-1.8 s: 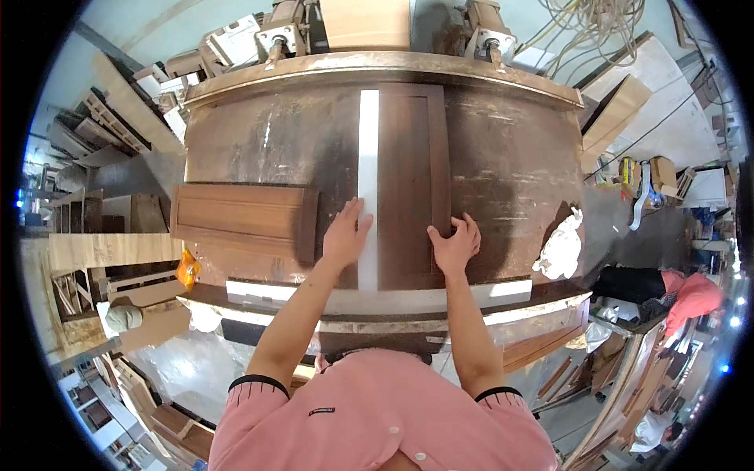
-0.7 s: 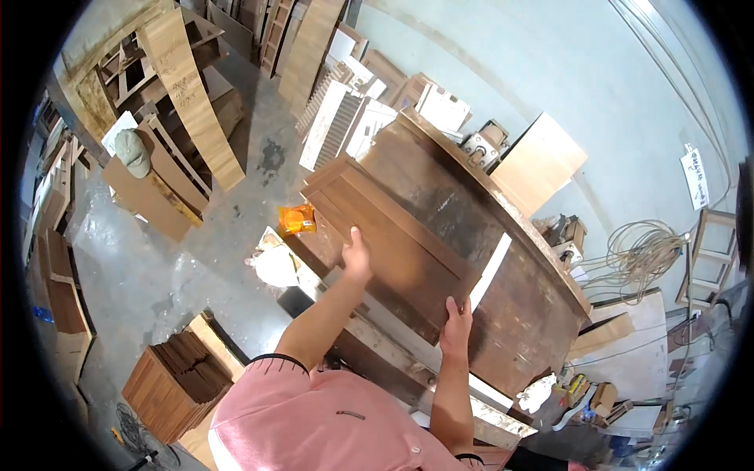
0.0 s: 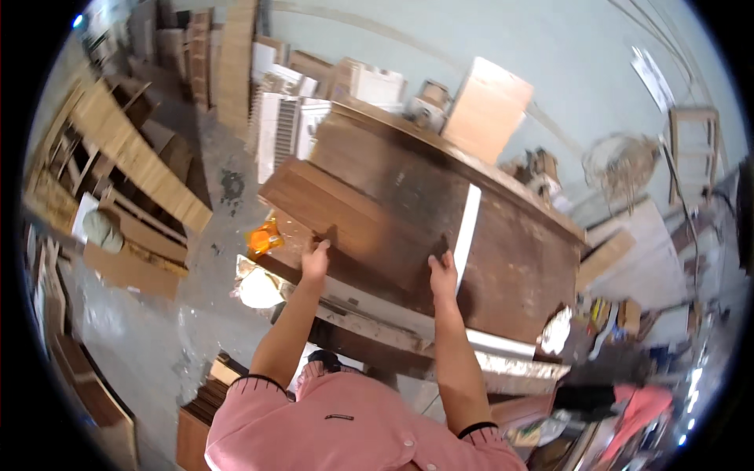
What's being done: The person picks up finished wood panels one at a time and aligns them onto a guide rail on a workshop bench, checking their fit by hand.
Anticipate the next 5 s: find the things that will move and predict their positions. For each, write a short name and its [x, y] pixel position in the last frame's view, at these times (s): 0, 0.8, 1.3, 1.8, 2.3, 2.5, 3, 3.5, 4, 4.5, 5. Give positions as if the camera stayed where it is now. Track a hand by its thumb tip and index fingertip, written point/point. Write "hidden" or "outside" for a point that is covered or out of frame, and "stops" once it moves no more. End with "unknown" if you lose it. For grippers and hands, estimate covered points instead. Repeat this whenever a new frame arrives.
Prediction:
brown wooden cabinet door panel: hidden [517, 406] [511, 408] [548, 409] [498, 314] [477, 293] [473, 254] stops
left hand: [319, 242]/[313, 234] [463, 339]/[468, 322] [460, 330]/[458, 311] [478, 346]/[480, 330] [489, 321]/[475, 308] [464, 295]/[447, 286] [443, 281]/[433, 265] [445, 268]/[437, 250] [465, 252]/[456, 225] stops
right hand: [425, 258]/[437, 250] [489, 425]/[492, 435] [488, 424]/[478, 433] [510, 435]/[504, 412] [510, 372]/[496, 360] [481, 331]/[494, 317] [468, 294]/[480, 278] [475, 297]/[484, 282] [484, 252]/[491, 245] stops

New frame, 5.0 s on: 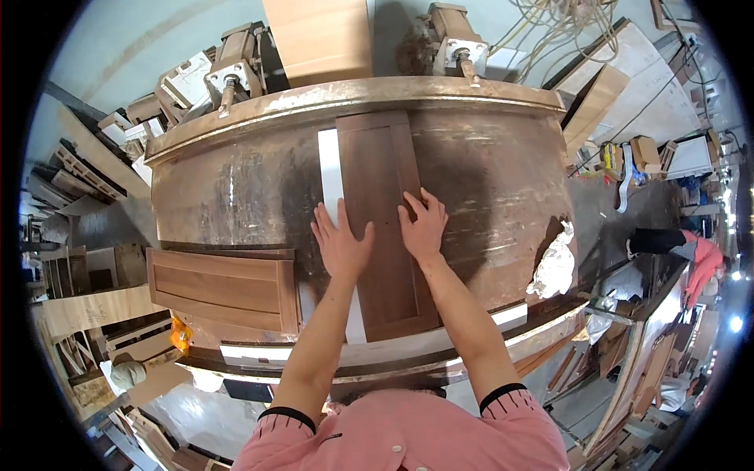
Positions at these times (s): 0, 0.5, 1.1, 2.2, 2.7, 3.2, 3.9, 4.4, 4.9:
brown wooden cabinet door panel: [384, 224] [387, 224] [382, 227] [399, 255] [474, 272] [436, 256] [390, 173] [366, 190] [396, 236]
right hand: [402, 210]/[407, 194] [405, 210]/[409, 194] [401, 214]/[404, 200] [412, 250]/[434, 216] [544, 303]/[552, 259] [499, 263]/[519, 235] [547, 298]/[537, 258] [431, 234]/[436, 223] [427, 259]/[444, 229]

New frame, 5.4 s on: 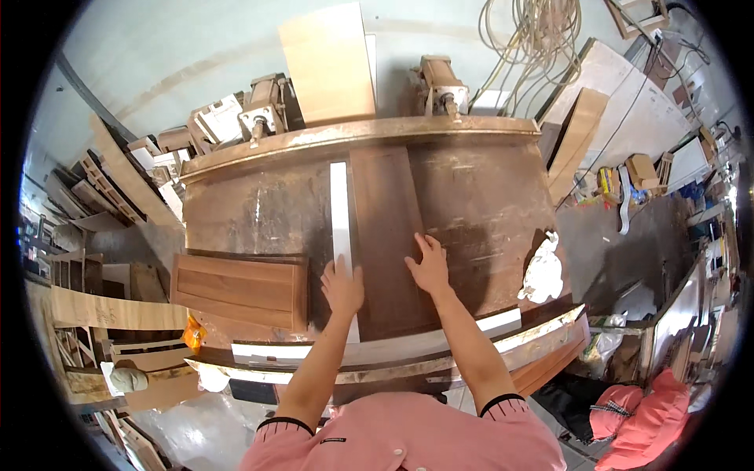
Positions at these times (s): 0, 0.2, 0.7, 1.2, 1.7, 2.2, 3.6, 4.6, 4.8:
left hand: [358, 269]/[340, 258] [371, 292]/[354, 277] [359, 262]/[348, 249] [378, 229]/[352, 207] [376, 228]/[353, 207] [377, 228]/[354, 205] [375, 230]/[354, 206] [370, 233]/[351, 211] [370, 279]/[353, 255]
right hand: [407, 259]/[418, 234] [412, 278]/[419, 257] [415, 270]/[422, 251] [402, 218]/[411, 203] [404, 216]/[412, 203] [404, 216]/[413, 202] [405, 216]/[413, 204] [401, 233]/[415, 211] [410, 287]/[433, 261]

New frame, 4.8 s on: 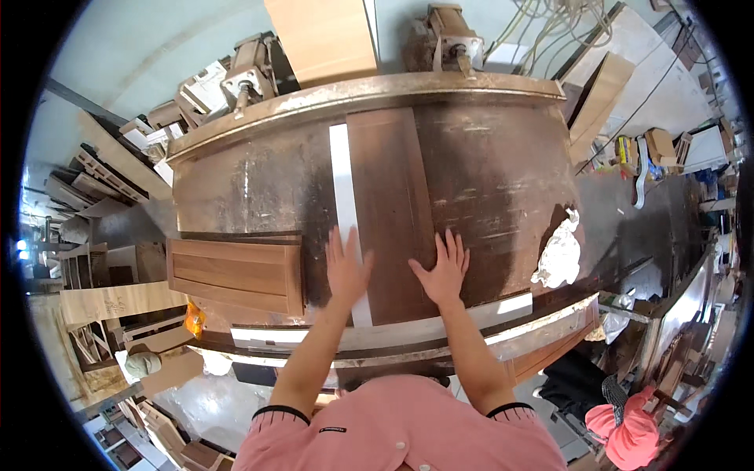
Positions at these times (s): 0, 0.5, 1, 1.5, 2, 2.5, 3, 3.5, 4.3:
brown wooden cabinet door panel: [392, 214] [387, 215] [352, 225] [253, 232] [220, 314] [220, 280] [232, 279] [231, 269] [227, 263]
left hand: [370, 254]/[352, 228] [365, 255]/[358, 239] [328, 238]/[338, 235] [235, 304]/[245, 293] [225, 309]/[224, 308] [214, 293]/[228, 293] [215, 290]/[234, 296] [242, 286]/[252, 286] [247, 281]/[258, 281]
right hand: [414, 263]/[440, 234] [413, 265]/[422, 231] [428, 321]/[439, 307] [352, 349]/[354, 336] [328, 344]/[322, 318] [298, 266]/[298, 244] [318, 261]/[336, 236] [303, 307]/[302, 273] [308, 296]/[303, 270]

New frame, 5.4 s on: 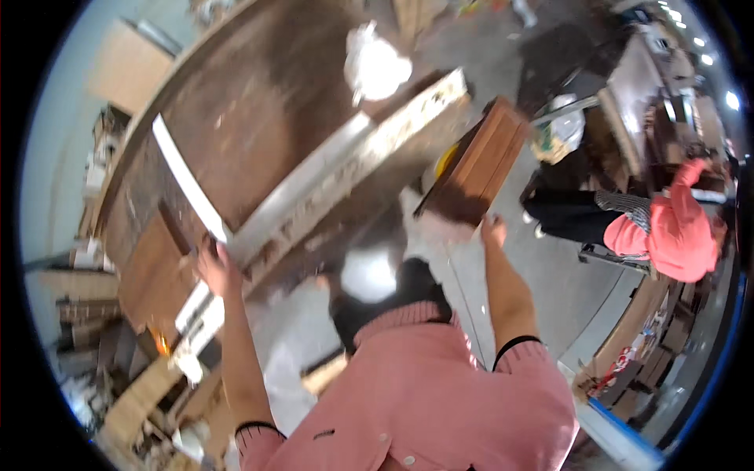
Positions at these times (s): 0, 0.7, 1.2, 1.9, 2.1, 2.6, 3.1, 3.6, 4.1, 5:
brown wooden cabinet door panel: [485, 161] [499, 184] [444, 107] [207, 142] stops
left hand: [221, 246]/[206, 241] [222, 249]/[210, 248] [240, 241]/[227, 236] [212, 186]/[202, 186] [220, 181]/[207, 177] [205, 165]/[190, 159] [206, 140]/[183, 139] stops
right hand: [483, 215]/[495, 215] [508, 220]/[519, 219] [476, 188]/[507, 162] [257, 145]/[254, 116] [254, 159]/[245, 135] [242, 138]/[246, 102] [218, 110]/[220, 95] stops

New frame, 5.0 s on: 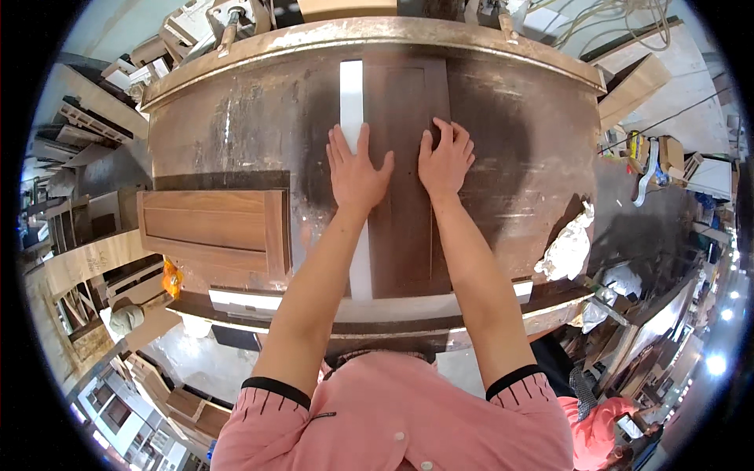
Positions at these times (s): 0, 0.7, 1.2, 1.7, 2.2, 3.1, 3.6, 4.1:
brown wooden cabinet door panel: [408, 174] [409, 176] [412, 173] [412, 170] [413, 172] [422, 166] [404, 169] [409, 174]
left hand: [388, 154]/[363, 124] [385, 202]/[360, 166] [385, 214]/[360, 178] [387, 213]/[363, 178] [389, 211]/[367, 177] [346, 189]/[347, 172] [365, 200]/[348, 177] [375, 210]/[352, 181]
right hand: [428, 136]/[439, 121] [428, 216]/[457, 193] [428, 214]/[457, 192] [434, 213]/[462, 192] [436, 212]/[463, 192] [392, 220]/[398, 192] [432, 196]/[443, 179] [432, 212]/[441, 194]

